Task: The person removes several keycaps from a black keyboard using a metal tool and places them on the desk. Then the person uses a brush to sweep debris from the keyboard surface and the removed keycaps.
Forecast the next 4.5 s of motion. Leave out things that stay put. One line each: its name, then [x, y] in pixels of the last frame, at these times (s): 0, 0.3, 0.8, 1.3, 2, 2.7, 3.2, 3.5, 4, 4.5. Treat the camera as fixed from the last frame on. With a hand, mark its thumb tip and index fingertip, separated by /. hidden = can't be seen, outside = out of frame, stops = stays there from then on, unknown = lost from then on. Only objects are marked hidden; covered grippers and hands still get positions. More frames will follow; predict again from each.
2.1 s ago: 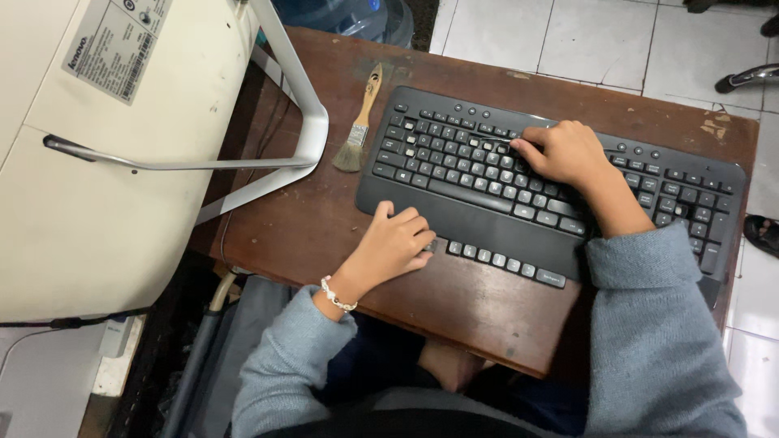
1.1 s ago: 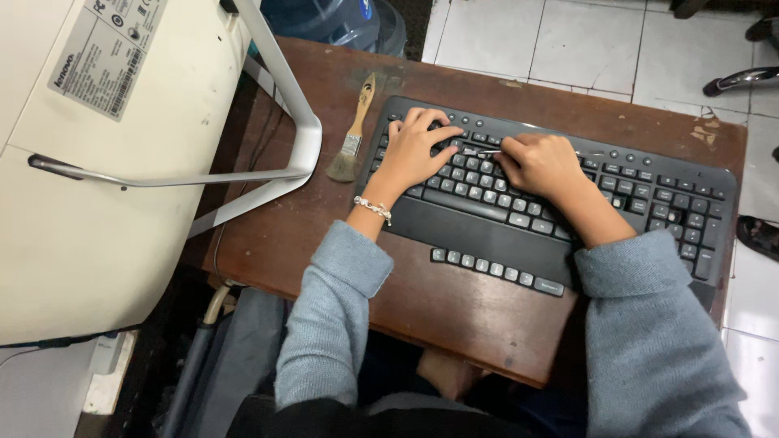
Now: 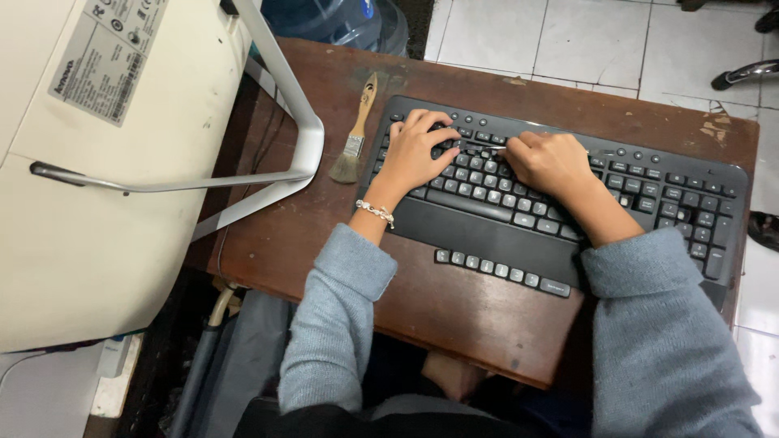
thin metal prying tool: [497, 147] [493, 147] [487, 142] [490, 144] [493, 145] [493, 145] [491, 145] [483, 147] stops
small black keycap: hidden [453, 144] [441, 142] [417, 249] [421, 259] [432, 253] stops
left hand: [454, 153]/[456, 141] [456, 154]/[458, 139] [449, 147]/[443, 139] [414, 258]/[418, 253] [425, 273]/[424, 255] [437, 261]/[434, 251] [436, 214]/[429, 206] [440, 152]/[441, 135] stops
right hand: [512, 150]/[523, 156] [502, 152]/[517, 152] [504, 148]/[512, 150] [507, 150]/[514, 149] [509, 148]/[519, 149] [509, 148]/[519, 149] [502, 152]/[513, 147] [495, 154]/[505, 151] [500, 151]/[510, 152] [493, 146]/[504, 152]

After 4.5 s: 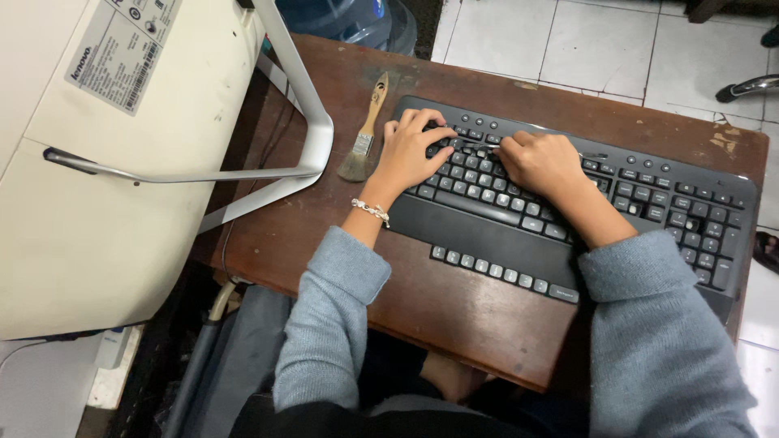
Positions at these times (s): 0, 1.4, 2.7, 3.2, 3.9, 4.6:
thin metal prying tool: [492, 146] [484, 142] [488, 139] [486, 142] [478, 141] [472, 141]
small black keycap: hidden [450, 141] [424, 247] stops
left hand: [449, 153]/[451, 139] [453, 151]/[452, 141] [427, 248]/[427, 241] [431, 146]/[433, 130] [436, 150]/[442, 137] [440, 153]/[439, 141]
right hand: [505, 150]/[515, 155] [492, 146]/[509, 148] [499, 143]/[512, 143] [494, 147]/[505, 148] [487, 146]/[494, 141] [479, 145]/[493, 142]

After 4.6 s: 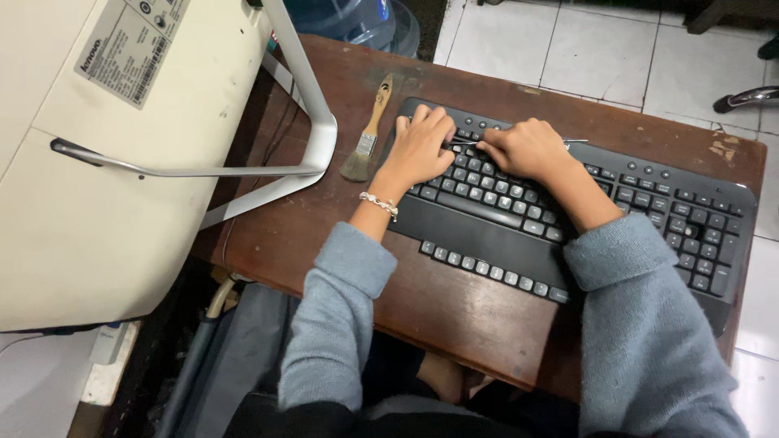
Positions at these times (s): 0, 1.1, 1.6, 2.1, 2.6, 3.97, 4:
small black keycap: [447, 144] [416, 260] [413, 244] stops
left hand: [445, 154]/[445, 143] [415, 261]/[413, 237] [407, 253]/[412, 237] [410, 258]/[415, 241] [417, 155]/[423, 136] [427, 144]/[435, 134] [427, 144]/[434, 134]

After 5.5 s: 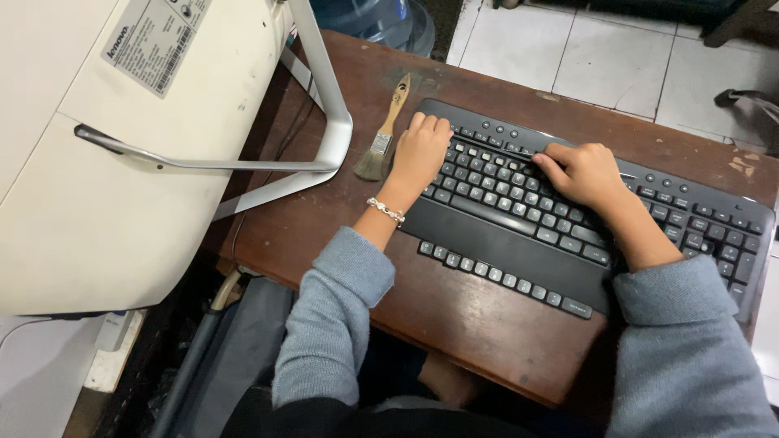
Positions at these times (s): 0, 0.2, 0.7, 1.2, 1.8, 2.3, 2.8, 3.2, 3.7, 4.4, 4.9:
thin metal prying tool: [526, 157] [524, 157] [528, 159] [527, 157] [528, 158] [527, 158] [528, 159] [499, 147] [466, 136] [450, 135] [494, 148]
small black keycap: [449, 133] [449, 132] [386, 233] [382, 247] [396, 240] [411, 244] stops
small black keycap: hidden hidden hidden hidden hidden hidden hidden hidden [421, 131] [419, 131] [399, 132]
left hand: [450, 134]/[441, 134] [454, 131]/[445, 130] [401, 241]/[387, 233] [393, 263]/[387, 240] [394, 251]/[399, 237] [408, 251]/[410, 240] [417, 255]/[414, 241] [407, 169]/[400, 159] [418, 132]/[418, 126] [426, 139]/[416, 124] [402, 136]/[397, 129]
right hand: [537, 158]/[552, 165] [538, 158]/[552, 165] [536, 160]/[551, 165] [537, 160]/[551, 163] [537, 162]/[548, 162] [536, 162]/[550, 162] [537, 162]/[548, 162] [513, 148]/[515, 143] [476, 140]/[483, 139] [458, 132]/[469, 142] [506, 151]/[516, 155]

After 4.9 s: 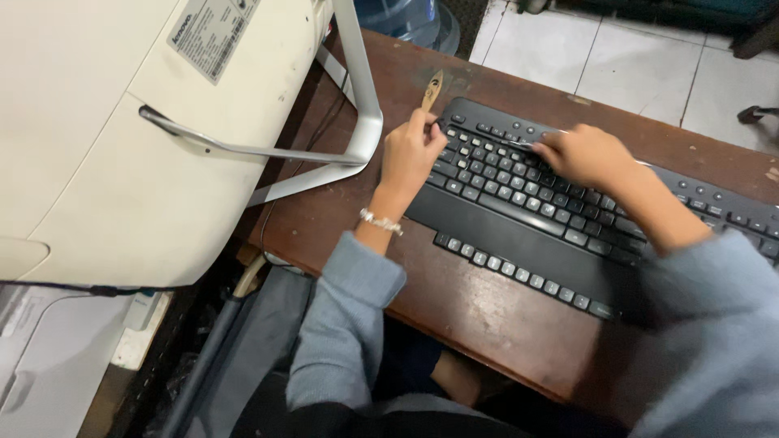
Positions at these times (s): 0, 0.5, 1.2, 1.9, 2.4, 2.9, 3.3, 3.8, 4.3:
thin metal prying tool: [528, 146] [607, 182] [609, 189] [686, 204] [749, 238] [754, 196] stops
wooden-handled paintbrush: [428, 100] [428, 100] [428, 100] [428, 100] [459, 108] [688, 99] [759, 140] [742, 130] [726, 130]
small black keycap: [433, 127] [411, 235] [431, 233] stops
left hand: [437, 130]/[433, 124] [418, 241]/[410, 235] [432, 249]/[425, 239] [417, 128]/[405, 99] [423, 126]/[415, 122] [528, 148]/[526, 125] [481, 119]/[472, 73] [454, 114]/[457, 95] [453, 116]/[457, 95]
right hand: [538, 150]/[547, 155] [615, 183]/[629, 196] [612, 187]/[625, 194] [693, 217]/[689, 204] [721, 235]/[739, 236] [675, 182]/[692, 143] [660, 165]/[678, 146] [682, 151]/[694, 132] [663, 144]/[686, 144]

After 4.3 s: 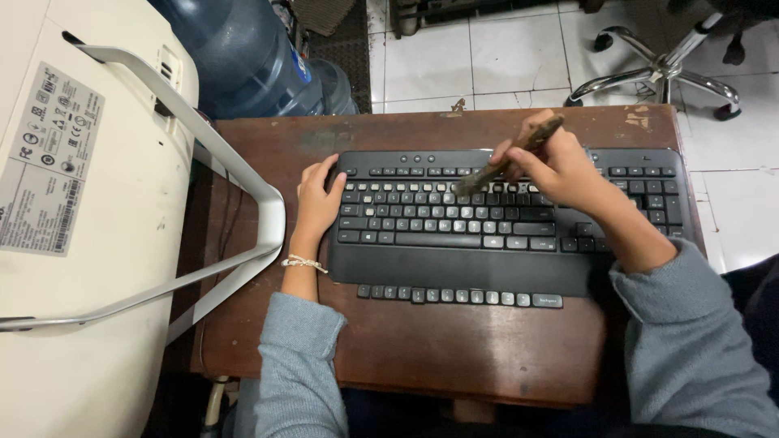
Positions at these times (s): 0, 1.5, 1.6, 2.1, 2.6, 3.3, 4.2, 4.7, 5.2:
wooden-handled paintbrush: [511, 156] [377, 173] [391, 172] [352, 181] [377, 177] [505, 163] [536, 175] [480, 188] [534, 171]
left hand: [342, 177]/[338, 157] [334, 175]/[338, 157] [330, 175]/[337, 157] [326, 180]/[337, 157] [327, 177]/[338, 156] [327, 176]/[338, 156] [329, 175]/[338, 156] [350, 176]/[338, 154] [348, 178]/[337, 157]
right hand: [511, 150]/[527, 144] [368, 176]/[363, 166] [393, 182]/[390, 177] [354, 191]/[344, 188] [377, 180]/[369, 182] [495, 164]/[495, 180] [533, 176]/[520, 181] [479, 194]/[474, 199] [529, 170]/[520, 174]

